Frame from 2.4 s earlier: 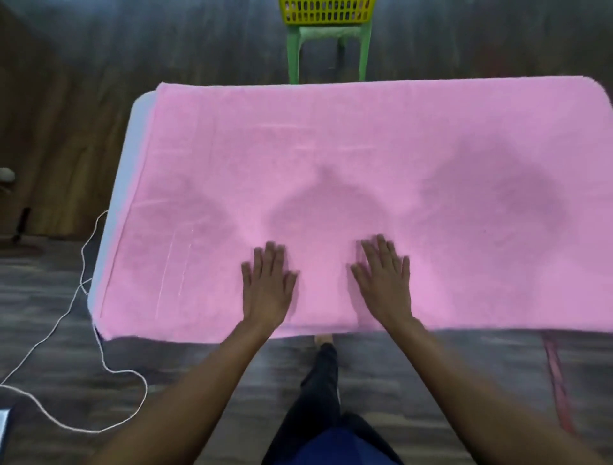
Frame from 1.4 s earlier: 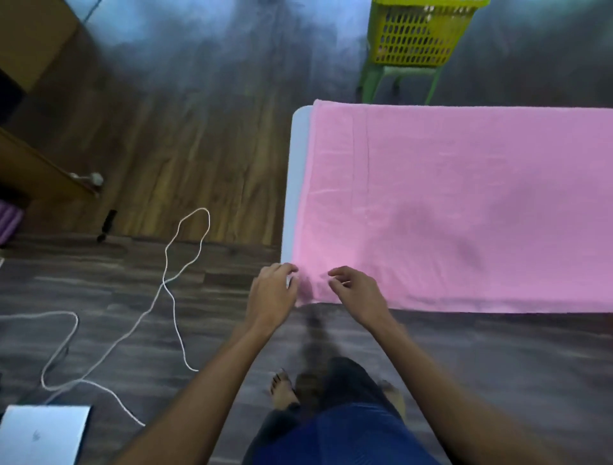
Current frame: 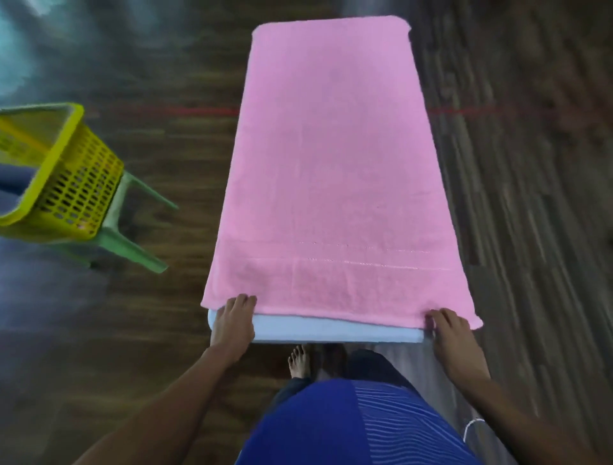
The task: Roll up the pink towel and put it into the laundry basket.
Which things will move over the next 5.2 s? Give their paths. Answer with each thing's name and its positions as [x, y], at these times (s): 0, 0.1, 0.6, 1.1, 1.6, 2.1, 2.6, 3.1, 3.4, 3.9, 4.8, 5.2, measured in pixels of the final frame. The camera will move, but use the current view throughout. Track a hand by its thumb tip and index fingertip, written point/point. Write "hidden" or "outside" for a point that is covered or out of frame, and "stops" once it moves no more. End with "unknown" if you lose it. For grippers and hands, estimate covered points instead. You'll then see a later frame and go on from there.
left hand: [242, 324]/[250, 306] [238, 324]/[248, 304] [249, 309]/[245, 296] [254, 300]/[264, 289] [233, 305]/[246, 290] [232, 294]/[234, 296] [231, 292]/[234, 287] [238, 311]/[242, 290] [234, 313]/[240, 294] [243, 291]/[239, 300] [257, 292]/[259, 287] [253, 268]/[252, 263]
right hand: [443, 343]/[429, 322] [438, 342]/[427, 322] [430, 318]/[430, 313] [434, 307]/[429, 297] [450, 322]/[442, 304] [446, 297]/[445, 301] [441, 322]/[440, 310] [446, 299]/[448, 291] [442, 312]/[440, 291] [450, 293]/[445, 295] [429, 294]/[423, 287] [428, 276]/[431, 270]

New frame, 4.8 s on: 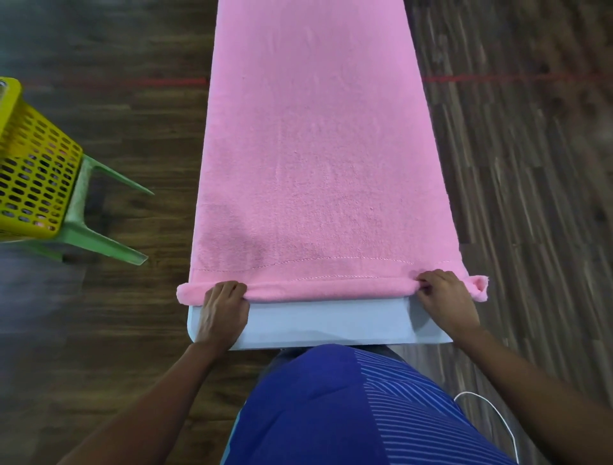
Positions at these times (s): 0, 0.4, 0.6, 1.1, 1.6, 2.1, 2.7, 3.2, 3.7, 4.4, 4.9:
pink towel: [322, 158] [322, 152] [322, 152] [320, 146] [321, 150] [323, 145] [322, 146] [320, 150] [321, 155] [320, 160] [321, 162]
left hand: [240, 301]/[242, 294] [234, 273]/[233, 267] [239, 288]/[245, 275] [233, 288]/[239, 280] [239, 297]/[245, 283] [242, 279]/[239, 289] [240, 289]/[242, 278] [245, 291]/[247, 278] [240, 275]/[239, 281] [245, 283]/[244, 283] [240, 296]/[245, 269]
right hand: [427, 291]/[420, 283] [425, 272]/[428, 265] [414, 285]/[410, 272] [414, 276]/[409, 275] [410, 293]/[408, 277] [410, 272]/[408, 276] [411, 271]/[407, 267] [412, 292]/[408, 274] [411, 270]/[409, 268] [409, 272]/[409, 276] [410, 298]/[407, 277]

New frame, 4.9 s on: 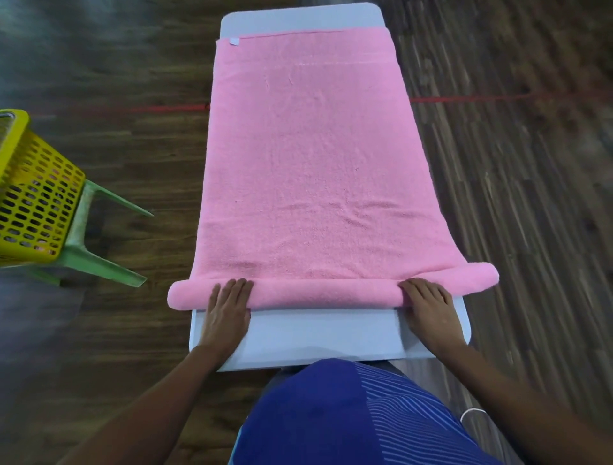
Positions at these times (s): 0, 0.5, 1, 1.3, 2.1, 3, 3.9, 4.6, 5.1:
pink towel: [318, 182] [318, 186] [319, 192] [319, 190] [318, 201] [320, 202] [321, 221] [323, 244] [324, 246]
left hand: [241, 315]/[246, 288] [249, 293]/[251, 283] [250, 290]/[247, 294] [243, 293]/[245, 279] [252, 294]/[251, 277] [239, 293]/[245, 270] [254, 288]/[249, 283] [253, 291]/[248, 289] [250, 300]/[250, 276]
right hand: [410, 312]/[406, 291] [412, 283]/[415, 278] [412, 286]/[410, 287] [409, 281]/[409, 271] [403, 283]/[399, 268] [402, 286]/[395, 265] [399, 283]/[392, 271] [397, 286]/[393, 277] [395, 297]/[389, 271]

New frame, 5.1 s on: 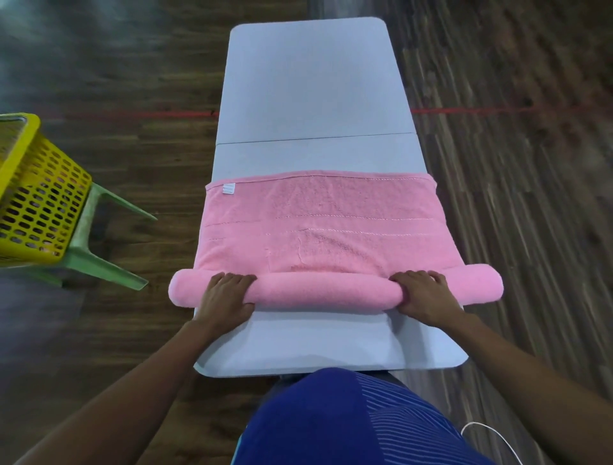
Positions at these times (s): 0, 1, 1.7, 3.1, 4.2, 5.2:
pink towel: [326, 254] [326, 270] [325, 265] [329, 270] [203, 275] outside
left hand: [251, 306]/[252, 283] [246, 278]/[242, 263] [258, 271]/[248, 256] [323, 270]/[289, 260] [121, 329]/[109, 313] outside
right hand: [395, 307]/[390, 281] [399, 264]/[399, 250] [389, 255]/[393, 247] [337, 264]/[353, 266] [167, 274]/[203, 247] outside

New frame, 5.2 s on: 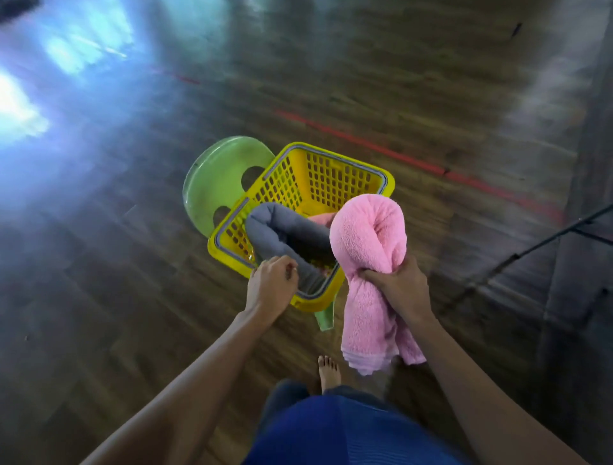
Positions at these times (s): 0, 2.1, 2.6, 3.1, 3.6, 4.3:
pink towel: [372, 276] [323, 213] [321, 214] [324, 211] [324, 214] [325, 217]
left hand: [292, 270]/[294, 269] [273, 177]/[267, 166] stops
right hand: [358, 269]/[392, 251] [326, 215]/[326, 208] [327, 222]/[321, 208] [328, 225]/[333, 205] [333, 222]/[330, 209] [325, 228]/[332, 210]

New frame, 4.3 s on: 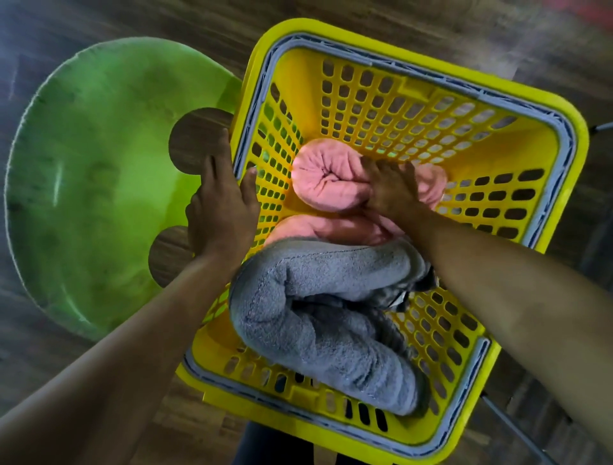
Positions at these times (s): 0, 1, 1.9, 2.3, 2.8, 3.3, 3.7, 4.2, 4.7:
pink towel: [358, 180] [311, 222] [311, 222] [311, 222] [311, 222] [311, 222] [311, 222] [311, 222] hidden
rolled gray towel: [318, 312] [322, 302] [325, 277] [353, 216] [355, 174] [364, 195] stops
rolled gray towel: [356, 319] [356, 319] [356, 319] [356, 319] [356, 319] [320, 309] [322, 305] [362, 145] [364, 168]
left hand: [252, 165]/[222, 130] [230, 242]/[203, 196] [227, 242]/[204, 195] [227, 224]/[210, 184] [235, 223]/[226, 176] [233, 224]/[224, 176] [233, 225]/[225, 176] [221, 218]/[215, 178] [243, 241]/[247, 203]
right hand: [361, 202]/[366, 159] [306, 372]/[325, 319] [318, 302]/[324, 227] [338, 239]/[365, 162] [347, 196]/[359, 139] [326, 333]/[338, 269] [319, 329]/[334, 271] [364, 183]/[392, 114] [368, 236]/[387, 206]

